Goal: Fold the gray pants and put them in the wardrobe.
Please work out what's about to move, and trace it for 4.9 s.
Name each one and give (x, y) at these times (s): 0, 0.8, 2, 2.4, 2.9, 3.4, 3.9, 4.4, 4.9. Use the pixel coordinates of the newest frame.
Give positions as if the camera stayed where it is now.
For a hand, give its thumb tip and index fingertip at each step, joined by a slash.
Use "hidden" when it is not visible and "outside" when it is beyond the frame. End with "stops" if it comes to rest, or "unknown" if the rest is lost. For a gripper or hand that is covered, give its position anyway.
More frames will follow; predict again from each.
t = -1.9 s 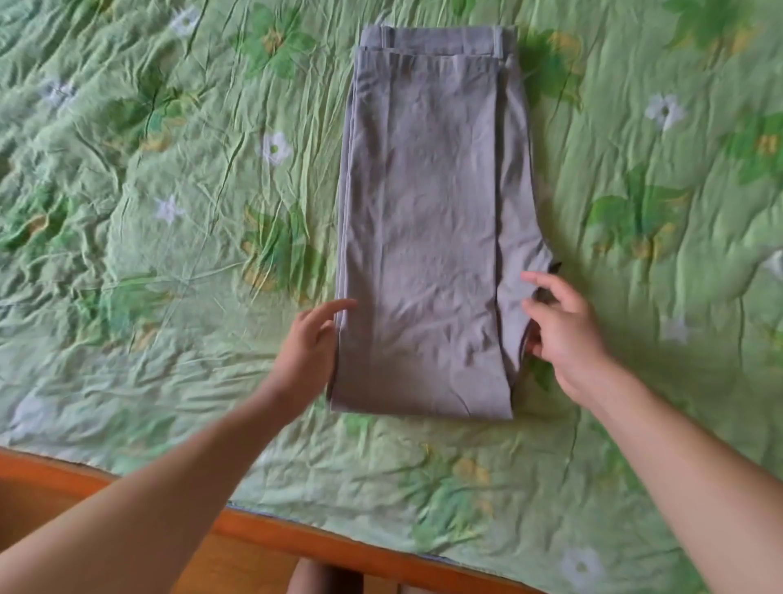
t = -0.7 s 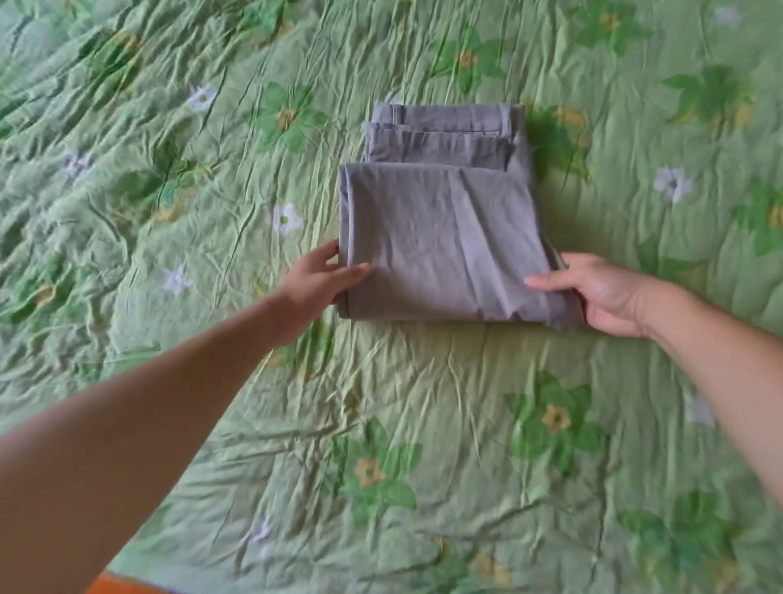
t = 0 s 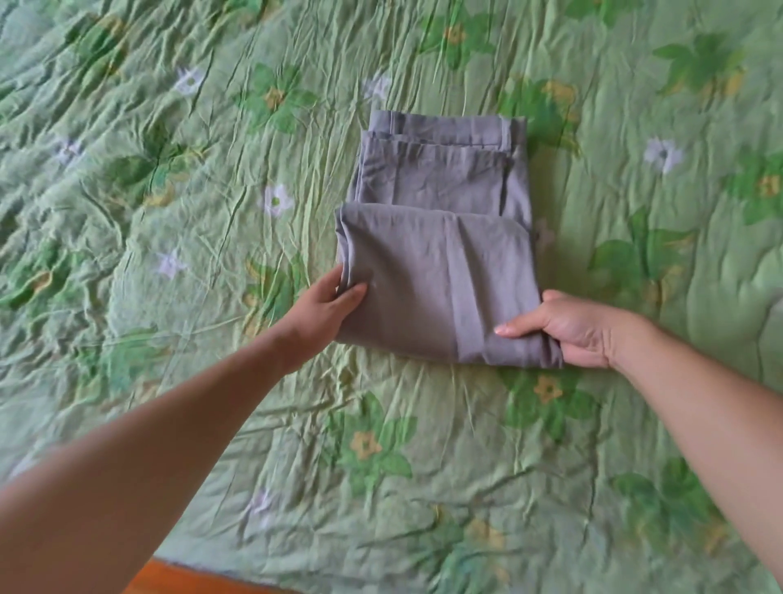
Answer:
gray pants: (440, 251) (445, 295) (443, 295) (438, 289) (443, 303) (479, 224) (463, 308) (459, 301) (463, 306)
left hand: (363, 287)/(375, 266) (366, 272)/(356, 253) (412, 258)/(404, 208) (394, 316)/(374, 257) (388, 242)/(393, 216) (380, 254)/(397, 204) (424, 327)/(427, 276) (445, 297)/(438, 236) (404, 303)/(379, 245)
right hand: (499, 342)/(487, 324) (499, 298)/(511, 288) (452, 247)/(475, 199) (459, 317)/(484, 264) (492, 252)/(503, 232) (568, 271)/(572, 220) (458, 338)/(475, 288) (462, 281)/(475, 234) (506, 320)/(518, 288)

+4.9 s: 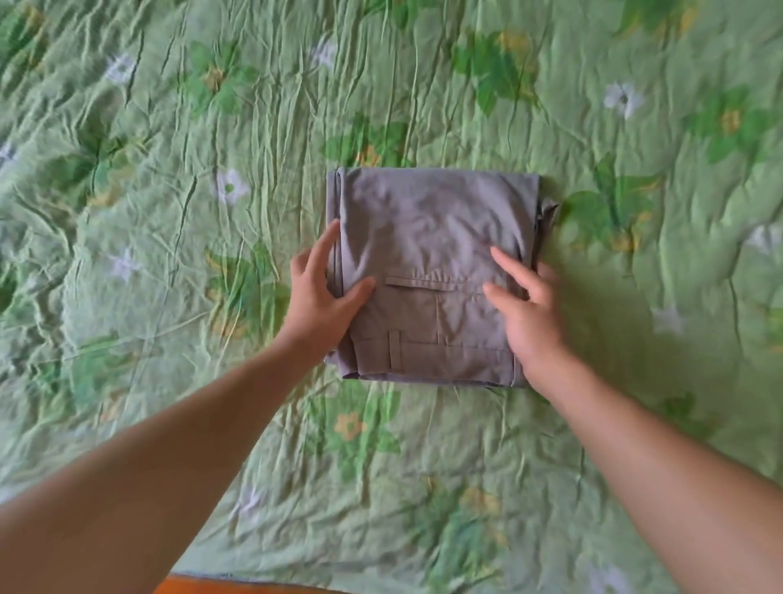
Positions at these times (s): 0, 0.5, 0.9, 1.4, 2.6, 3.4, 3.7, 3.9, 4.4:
gray pants: (434, 276) (455, 314) (765, 572) hidden hidden hidden hidden hidden hidden
left hand: (373, 279)/(341, 221) (391, 330)/(380, 251) outside/(538, 372) unknown
right hand: (480, 285)/(489, 251) (519, 345)/(500, 279) outside unknown

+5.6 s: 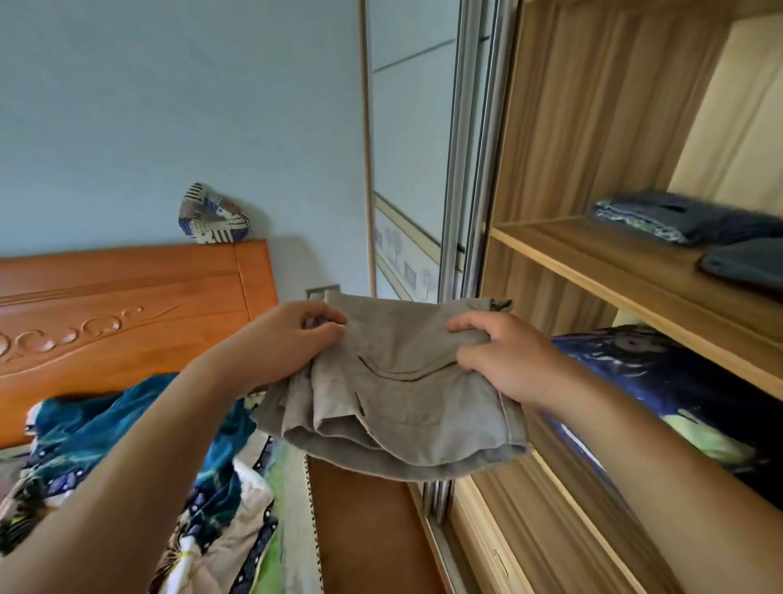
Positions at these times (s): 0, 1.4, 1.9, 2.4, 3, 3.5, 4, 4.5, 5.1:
gray pants: (401, 382) (654, 192) (679, 200) (691, 210) (664, 190) (664, 190) (664, 190) (664, 190) hidden
white sliding wardrobe door: (475, 171) (475, 171) (475, 171) (475, 171) (475, 171) (475, 171) (402, 123) (398, 131) (449, 150)
left hand: (341, 326)/(352, 324) (621, 170)/(633, 166) (648, 181)/(650, 178) (682, 199)/(672, 202) (622, 220)/(632, 202) (500, 248)/(501, 245) (474, 231)/(474, 210) (470, 227)/(482, 215) (528, 257)/(553, 252)
right hand: (458, 357)/(438, 323) (734, 190)/(730, 167) (722, 205)/(733, 201) (690, 207)/(741, 206) (629, 227)/(667, 223) (572, 234)/(594, 240) (475, 173)/(474, 158) (479, 164)/(484, 157) (576, 164)/(585, 166)

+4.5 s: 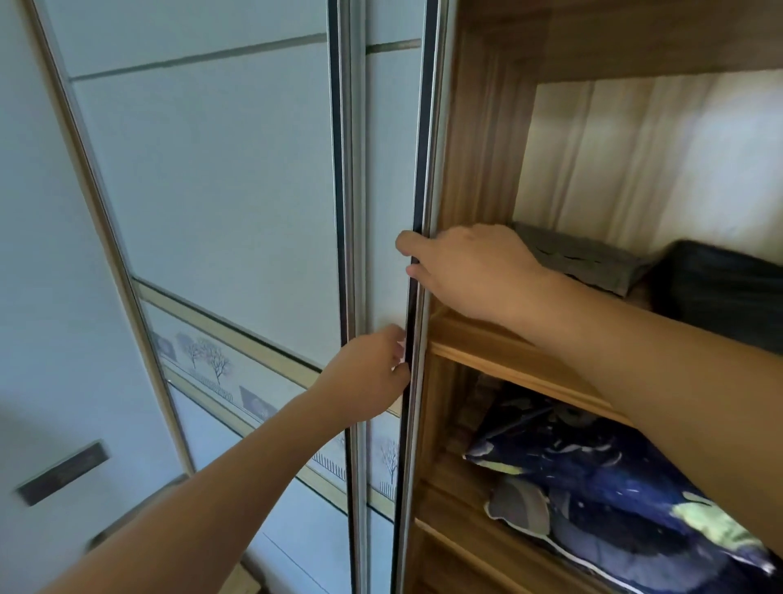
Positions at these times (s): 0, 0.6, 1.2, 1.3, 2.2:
white sliding wardrobe door: (389, 288) (473, 290) (616, 305) (648, 312) outside
left hand: (403, 357)/(406, 328) (564, 415)/(592, 395) (717, 533)/outside (754, 554)/outside outside
right hand: (410, 262)/(412, 249) (662, 282)/(651, 278) outside outside unknown

